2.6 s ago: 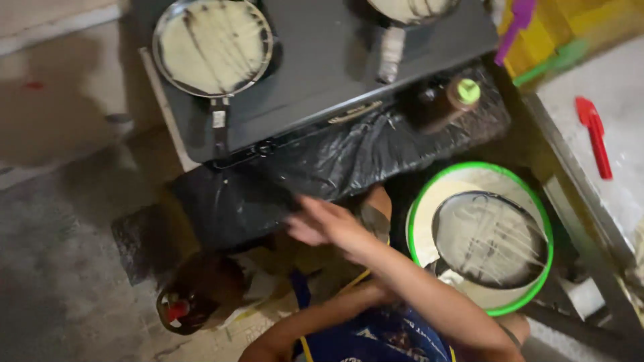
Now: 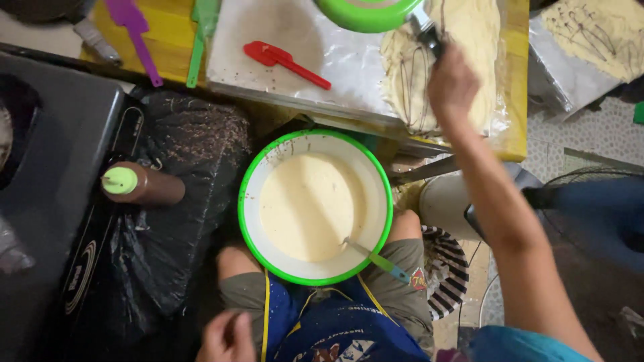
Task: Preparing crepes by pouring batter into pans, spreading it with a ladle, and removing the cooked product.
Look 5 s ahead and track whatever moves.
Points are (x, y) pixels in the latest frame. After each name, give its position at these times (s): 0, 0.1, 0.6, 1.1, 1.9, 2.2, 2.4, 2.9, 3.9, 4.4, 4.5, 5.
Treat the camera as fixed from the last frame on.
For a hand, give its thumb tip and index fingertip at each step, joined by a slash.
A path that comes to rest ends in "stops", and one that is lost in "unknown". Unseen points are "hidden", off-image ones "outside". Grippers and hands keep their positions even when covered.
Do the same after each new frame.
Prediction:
green frying pan with black handle: (367, 12) (346, 23) (79, 241) (184, 175) (432, 233) (445, 243) (448, 251) (507, 291) hidden hidden hidden (276, 199)
red spatula: (284, 62) (284, 62) (284, 62) (286, 62) (467, 274) (475, 284) (516, 283) (437, 208) (283, 60) stops
left hand: (252, 305)/(244, 300) (267, 285)/(256, 271) (194, 320)/(200, 305) (221, 290)/(219, 276) (395, 299)/(388, 314) (406, 307)/(397, 322) (405, 308)/(398, 323) (438, 330)/(429, 348) unknown
right hand: (439, 60)/(443, 47) (373, 107)/(376, 110) (209, 296)/(212, 287) (320, 84)/(311, 64) (481, 293)/(479, 279) (487, 304)/(486, 291) (499, 303)/(502, 292) (509, 297)/(509, 290) (346, 78)/(350, 44) (439, 14)/(450, 21) (444, 9)/(456, 14) (452, 29)/(459, 16)

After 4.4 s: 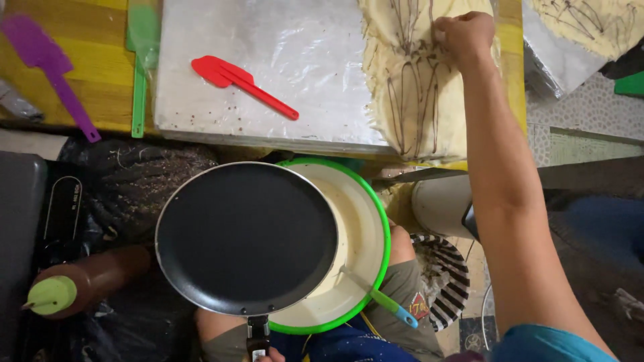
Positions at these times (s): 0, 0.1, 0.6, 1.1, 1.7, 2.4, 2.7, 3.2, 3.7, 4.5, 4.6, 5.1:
green frying pan with black handle: hidden hidden (265, 237) outside outside (320, 307) (267, 303) outside (261, 313) (285, 271) (281, 273) (260, 283)
chocolate sauce squeeze bottle with green cap: (86, 282) (86, 282) (86, 282) (130, 278) (200, 273) (379, 327) (356, 297) (227, 301) (107, 305) stops
ladle with green handle: (380, 298) (380, 298) (380, 298) (380, 298) (380, 298) (380, 298) (380, 298) (372, 293) (365, 288) outside outside outside
right hand: (436, 20)/(449, 28) (442, 14)/(457, 20) (454, 41)/(461, 24) (346, 192)/(338, 170) (173, 325)/(175, 254) (384, 358)/(374, 305) (327, 326)/(345, 253) (110, 350)/(93, 291) (398, 274)/(402, 269) (429, 344)/(417, 319) (416, 345)/(404, 322) (405, 329)/(389, 316)

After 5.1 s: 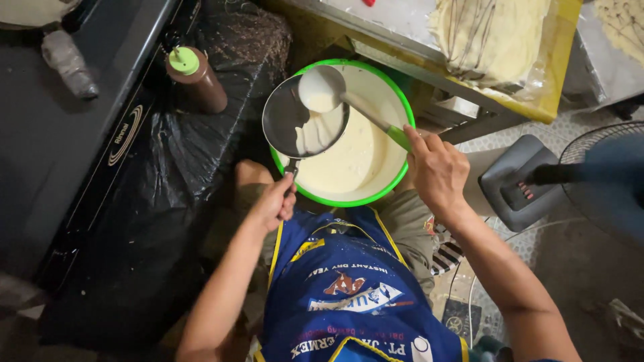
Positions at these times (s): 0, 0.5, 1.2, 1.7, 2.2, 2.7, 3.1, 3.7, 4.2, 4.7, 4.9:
green frying pan with black handle: (305, 115) (344, 113) (359, 134) (367, 114) (329, 114) (361, 127) (361, 124) (342, 111) (357, 119) (345, 129) (350, 129)
ladle with green handle: (364, 113) (364, 137) (398, 116) (370, 127) (403, 140) (381, 111) (400, 106) (407, 148) (385, 183) (402, 193) (402, 193)
left hand: (289, 173)/(294, 188) (324, 166)/(328, 182) (329, 189)/(329, 205) (339, 180)/(341, 195) (304, 169)/(301, 185) (328, 176)/(328, 192) (329, 175)/(328, 191) (300, 170)/(283, 172) (293, 164)/(288, 175) (331, 194)/(331, 181) (328, 199)/(327, 206)
right hand: (415, 154)/(408, 129) (410, 179)/(408, 155) (429, 168)/(433, 145) (410, 181)/(411, 157) (432, 187)/(437, 171) (415, 169)/(415, 146) (422, 170)/(430, 144) (432, 196)/(435, 175) (401, 196)/(394, 189) (279, 172)/(274, 162) (72, 64)/(79, 78)

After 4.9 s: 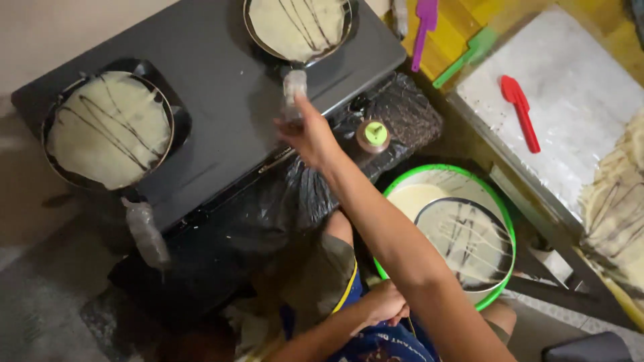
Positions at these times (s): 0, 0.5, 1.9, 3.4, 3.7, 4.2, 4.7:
green frying pan with black handle: (464, 243) (299, 49) hidden hidden hidden hidden hidden
dark frying pan with wrapped handle: (299, 22) (344, 24) outside (453, 262) (464, 270) (331, 164) (374, 183)
chocolate sauce squeeze bottle with green cap: (370, 142) (370, 142) (370, 142) (501, 267) (527, 303) (448, 183) (345, 142)
left hand: (409, 294)/(404, 299) (332, 96)/(334, 125) unknown
right hand: (300, 97)/(287, 102) (448, 58)/(415, 58) outside (493, 298)/(502, 254) (517, 329)/(533, 290) (428, 192)/(457, 162) (403, 250)/(411, 234)

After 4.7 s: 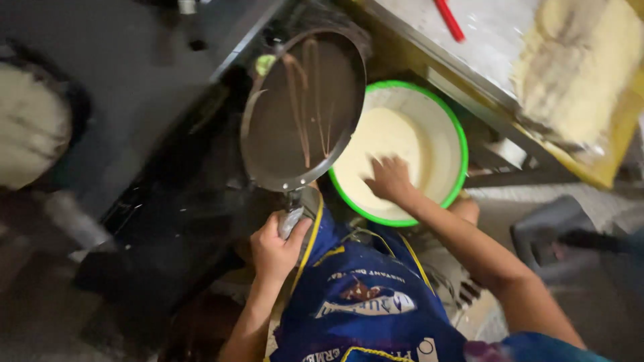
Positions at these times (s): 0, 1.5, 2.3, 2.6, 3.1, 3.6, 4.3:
dark frying pan with wrapped handle: (304, 109) (375, 122) (420, 155) (433, 157) (448, 158) (412, 149) (396, 145)
ladle with green handle: hidden (458, 131) (463, 147) (479, 147) (497, 140) (491, 160) (426, 212)
left hand: (310, 222)/(288, 223) (348, 171)/(345, 189) (390, 183)/(377, 200) (390, 203)/(377, 212) (401, 212)/(391, 223) (373, 202)/(355, 206) (352, 193)/(342, 195)
right hand: (365, 177)/(370, 160) (492, 181)/(491, 158) (487, 198)/(493, 177) (497, 202)/(505, 184) (516, 204)/(520, 184) (508, 213)/(514, 199) (436, 226)/(438, 212)

